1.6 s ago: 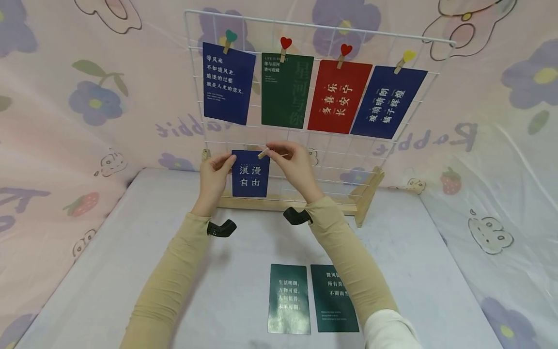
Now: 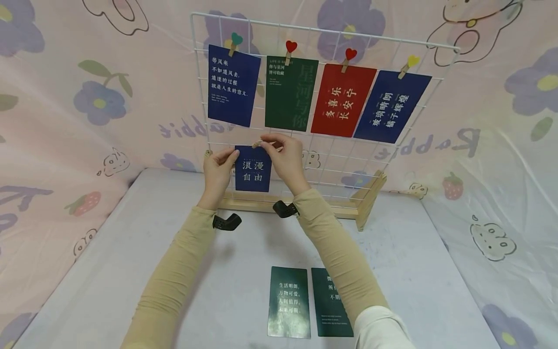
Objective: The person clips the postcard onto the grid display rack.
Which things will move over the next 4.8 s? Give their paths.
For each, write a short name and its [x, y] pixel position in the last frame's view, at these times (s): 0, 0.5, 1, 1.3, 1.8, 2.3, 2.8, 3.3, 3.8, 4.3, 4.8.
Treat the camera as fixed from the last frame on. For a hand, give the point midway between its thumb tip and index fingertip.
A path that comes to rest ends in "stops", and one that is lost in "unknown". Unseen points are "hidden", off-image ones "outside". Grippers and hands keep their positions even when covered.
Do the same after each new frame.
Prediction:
left hand: [238, 149] [240, 149] [241, 148] [241, 147] [241, 147] [238, 149] [236, 151] [241, 160] [249, 175] [256, 190] [261, 201]
right hand: [263, 139] [263, 139] [260, 138] [260, 138] [259, 138] [264, 138] [269, 143] [276, 150] [288, 163] [299, 174] [313, 187]

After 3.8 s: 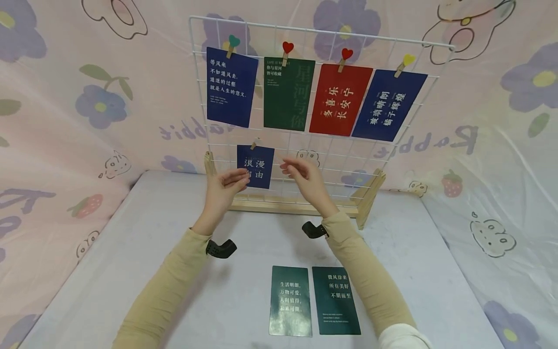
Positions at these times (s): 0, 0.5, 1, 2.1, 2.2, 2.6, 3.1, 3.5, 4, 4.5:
left hand: [248, 175] [256, 190] [261, 201] [277, 245] [277, 247] [277, 252] [275, 255] [276, 259] [277, 267] [278, 269]
right hand: [287, 163] [298, 174] [312, 186] [354, 233] [359, 237] [368, 252] [378, 279] [386, 292] [387, 300] [387, 304]

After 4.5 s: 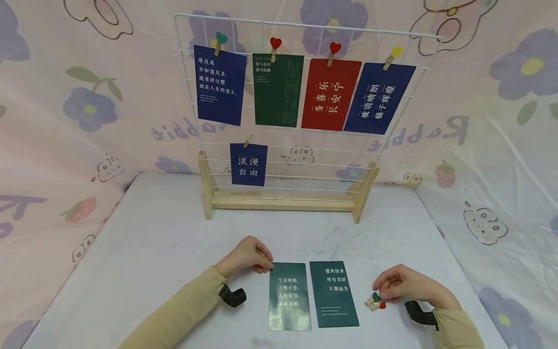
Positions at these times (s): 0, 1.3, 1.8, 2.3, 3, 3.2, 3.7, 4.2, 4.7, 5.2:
green postcard with four lines of text: [289, 296] [284, 277] [277, 264] [285, 241] [288, 208] [288, 201] [290, 190] [291, 180] [294, 173] [295, 170]
wooden clip with dark green heart: [372, 300] [366, 270] [357, 246] [344, 225] [329, 198] [325, 192] [315, 178] [308, 166] [308, 155] [308, 150]
left hand: [275, 266] [266, 252] [268, 233] [273, 214] [273, 186] [273, 179] [275, 169] [279, 160] [284, 153] [287, 150]
right hand: [383, 295] [374, 271] [364, 246] [350, 222] [331, 196] [328, 188] [320, 174] [316, 161] [317, 152] [319, 146]

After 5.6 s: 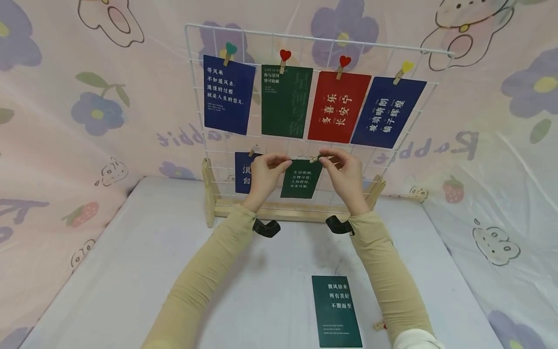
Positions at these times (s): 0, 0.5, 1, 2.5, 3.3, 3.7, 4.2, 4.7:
left hand: [293, 159] [294, 159] [295, 158] [292, 158] [289, 164] [290, 177] [297, 207] [302, 238]
right hand: [324, 154] [323, 152] [322, 152] [318, 150] [328, 152] [332, 168] [346, 192] [361, 226]

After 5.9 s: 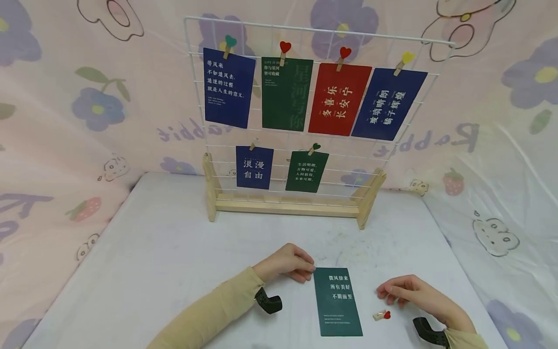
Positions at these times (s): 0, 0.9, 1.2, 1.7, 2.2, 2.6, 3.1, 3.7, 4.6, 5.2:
green postcard with three lines of text: [337, 302] [337, 302] [337, 302] [337, 301] [337, 301] [336, 297] [336, 296] [337, 284] [330, 244] [332, 219]
wooden clip with red heart: [383, 315] [382, 314] [380, 314] [380, 315] [377, 306] [374, 293] [372, 284] [376, 266] [365, 228] [359, 210]
left hand: [317, 269] [317, 271] [317, 273] [317, 275] [317, 273] [316, 270] [316, 268] [318, 259] [316, 221] [318, 200]
right hand: [386, 290] [384, 310] [384, 313] [390, 314] [387, 308] [383, 296] [380, 285] [382, 261] [369, 222] [364, 202]

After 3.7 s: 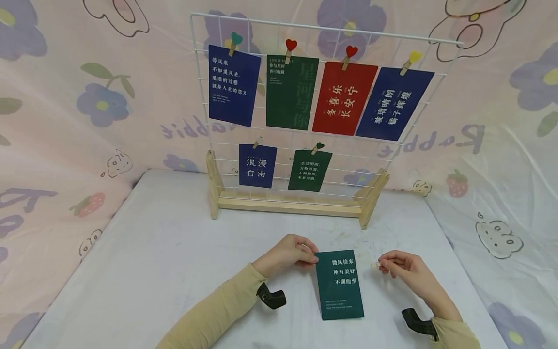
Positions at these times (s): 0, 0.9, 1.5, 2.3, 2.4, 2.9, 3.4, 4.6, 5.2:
green postcard with three lines of text: [339, 284] [333, 245] [335, 219] [339, 201] [339, 198] [341, 190] [345, 184] [349, 176] [351, 177]
wooden clip with red heart: [379, 267] [369, 228] [363, 210] [361, 187] [360, 185] [358, 178] [366, 167] [365, 156] [361, 155]
left hand: [320, 259] [319, 221] [321, 199] [329, 182] [329, 180] [333, 172] [339, 167] [344, 157] [345, 156]
right hand: [384, 262] [372, 223] [367, 202] [371, 185] [370, 182] [368, 176] [377, 163] [375, 152] [370, 150]

